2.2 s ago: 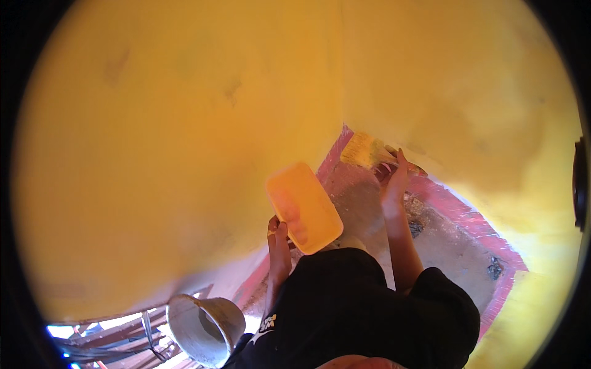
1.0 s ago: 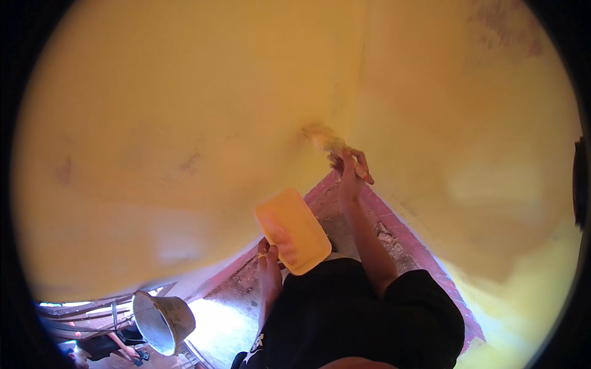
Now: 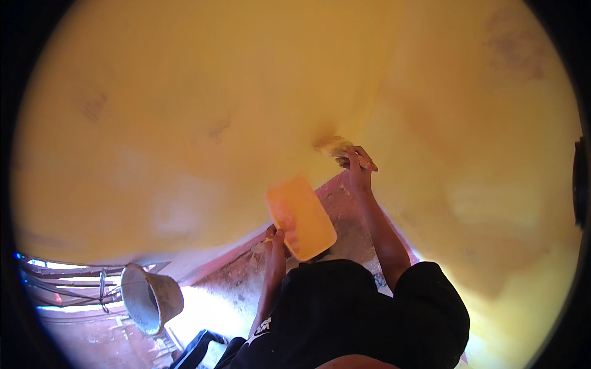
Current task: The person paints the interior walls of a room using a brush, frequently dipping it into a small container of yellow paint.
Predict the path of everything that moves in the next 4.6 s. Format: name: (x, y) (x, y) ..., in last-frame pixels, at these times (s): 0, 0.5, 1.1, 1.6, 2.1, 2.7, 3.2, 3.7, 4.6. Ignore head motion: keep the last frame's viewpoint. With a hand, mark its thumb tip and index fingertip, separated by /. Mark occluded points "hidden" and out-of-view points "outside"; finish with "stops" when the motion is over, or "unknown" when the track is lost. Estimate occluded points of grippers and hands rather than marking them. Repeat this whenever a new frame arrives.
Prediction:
wide paintbrush with red-tipped handle: (344, 152) hidden (340, 140) (351, 89) (330, 156) (355, 95) (310, 177) (286, 126) (264, 161)
rectangular plastic container of yellow paint: (301, 219) (313, 205) (293, 217) (280, 220) (275, 236) (272, 244) (261, 254) (261, 251) (244, 251)
left hand: (279, 230)/(283, 221) (290, 218)/(295, 212) (271, 231)/(272, 221) (260, 238)/(262, 227) (257, 251)/(259, 240) (250, 260)/(257, 248) (241, 268)/(249, 255) (238, 267)/(249, 253) (226, 270)/(234, 256)

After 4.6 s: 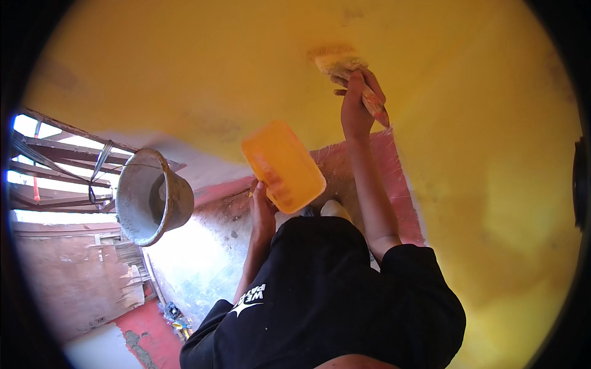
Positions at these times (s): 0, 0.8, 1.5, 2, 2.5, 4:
wide paintbrush with red-tipped handle: (352, 76) (325, 116) (312, 126) (299, 132) (260, 93) (396, 197)
rectangular plastic container of yellow paint: (284, 167) (285, 160) (257, 173) (247, 179) (240, 187) (355, 180)
left hand: (258, 182)/(267, 171) (261, 179)/(271, 167) (233, 185)/(244, 176) (222, 189)/(234, 181) (219, 196)/(228, 188) (331, 179)/(334, 171)
right hand: (356, 75)/(349, 69) (327, 119)/(326, 112) (314, 126)/(312, 123) (302, 136)/(300, 133) (262, 98)/(261, 91) (390, 190)/(390, 190)

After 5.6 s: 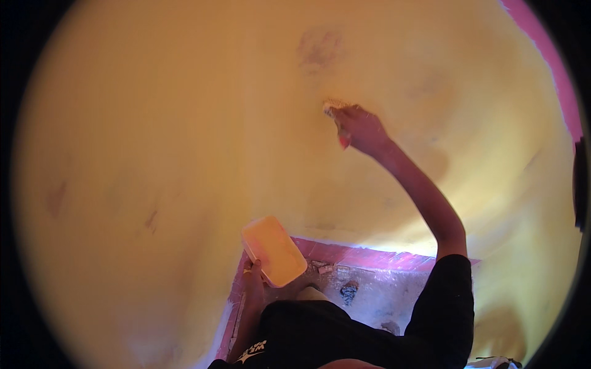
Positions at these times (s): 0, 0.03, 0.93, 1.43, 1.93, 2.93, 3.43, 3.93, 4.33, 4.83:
wide paintbrush with red-tipped handle: (336, 118) (339, 109) (328, 129) outside (336, 126) (402, 28) (366, 25) (354, 50) (329, 106) (342, 29)
rectangular plastic container of yellow paint: (274, 251) (274, 251) (281, 247) (285, 244) (279, 251) (282, 243) (285, 249) (280, 248) (286, 252) (285, 250)
left hand: (256, 260)/(260, 256) (257, 259)/(260, 255) (264, 254)/(268, 249) (268, 254)/(270, 253) (264, 258)/(267, 253) (266, 254)/(268, 250) (270, 259)/(272, 256) (266, 259)/(266, 253) (272, 263)/(271, 258) (269, 261)/(269, 258)
right hand: (348, 123)/(334, 106) (352, 114)/(338, 98) (341, 119)/(325, 106) outside (346, 126)/(332, 113) (397, 28)/(387, 21) (368, 32)/(359, 18) (355, 59)/(353, 49) (337, 110)/(326, 93) (341, 35)/(341, 25)

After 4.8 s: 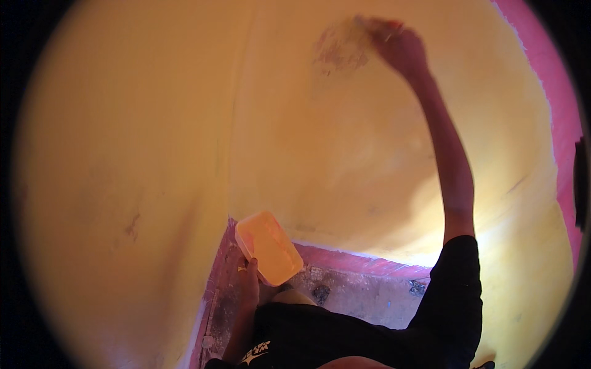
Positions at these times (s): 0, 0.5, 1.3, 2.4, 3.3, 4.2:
wide paintbrush with red-tipped handle: (369, 30) (302, 151) (312, 102) (313, 121) (325, 98) (283, 170)
rectangular plastic container of yellow paint: (269, 248) (268, 248) (265, 248) (258, 251) (266, 250) (257, 253)
left hand: (252, 259)/(250, 255) (252, 258)/(253, 254) (254, 260)/(251, 256) (246, 262)/(245, 258) (250, 261)/(249, 256) (239, 264)/(240, 259)
right hand: (368, 34)/(368, 25) (306, 150)/(300, 138) (319, 108)/(312, 92) (317, 120)/(314, 113) (325, 99)/(325, 97) (291, 172)/(286, 163)

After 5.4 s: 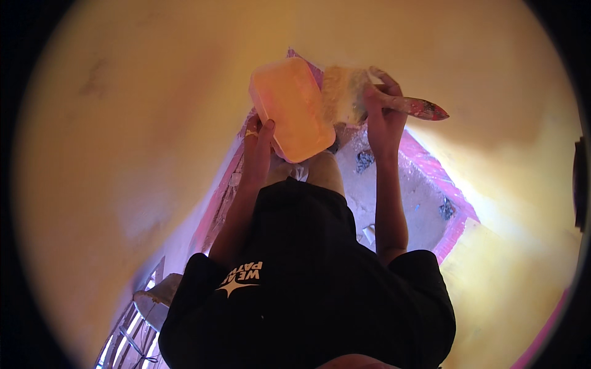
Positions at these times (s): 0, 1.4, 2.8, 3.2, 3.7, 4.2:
wide paintbrush with red-tipped handle: (372, 99) (398, 124) (305, 60) (315, 19) (344, 35) (318, 66)
rectangular plastic container of yellow paint: (292, 109) (311, 136) (238, 162) (241, 153) (252, 151) (255, 144)
left hand: (271, 118)/(271, 112) (287, 144)/(288, 134) (217, 171)/(224, 162) (220, 161)/(228, 154) (228, 157)/(239, 149) (235, 152)/(240, 147)
right hand: (368, 87)/(374, 73) (411, 118)/(406, 109) (300, 64)/(297, 68) (304, 34)/(310, 33) (331, 49)/(329, 49) (316, 69)/(309, 74)

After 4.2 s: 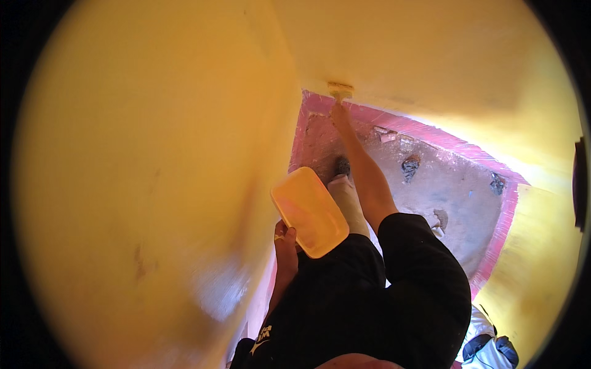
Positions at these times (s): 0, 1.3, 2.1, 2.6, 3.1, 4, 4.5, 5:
wide paintbrush with red-tipped handle: (339, 97) (334, 93) (338, 88) (343, 90) (365, 72) (382, 54) (357, 99) (370, 74)
rectangular plastic container of yellow paint: (309, 212) (313, 200) (313, 201) (312, 198) (313, 197) (313, 195) (308, 198) (313, 196)
left hand: (292, 228)/(294, 218) (295, 217)/(296, 205) (295, 216)/(295, 202) (296, 216)/(296, 200) stops
right hand: (338, 101)/(333, 108) (329, 100)/(324, 108) (337, 100)/(335, 106) (341, 98)/(338, 109) (358, 90)/(355, 98) (378, 75)/(368, 89) (356, 104)/(351, 113) (369, 85)/(364, 99)

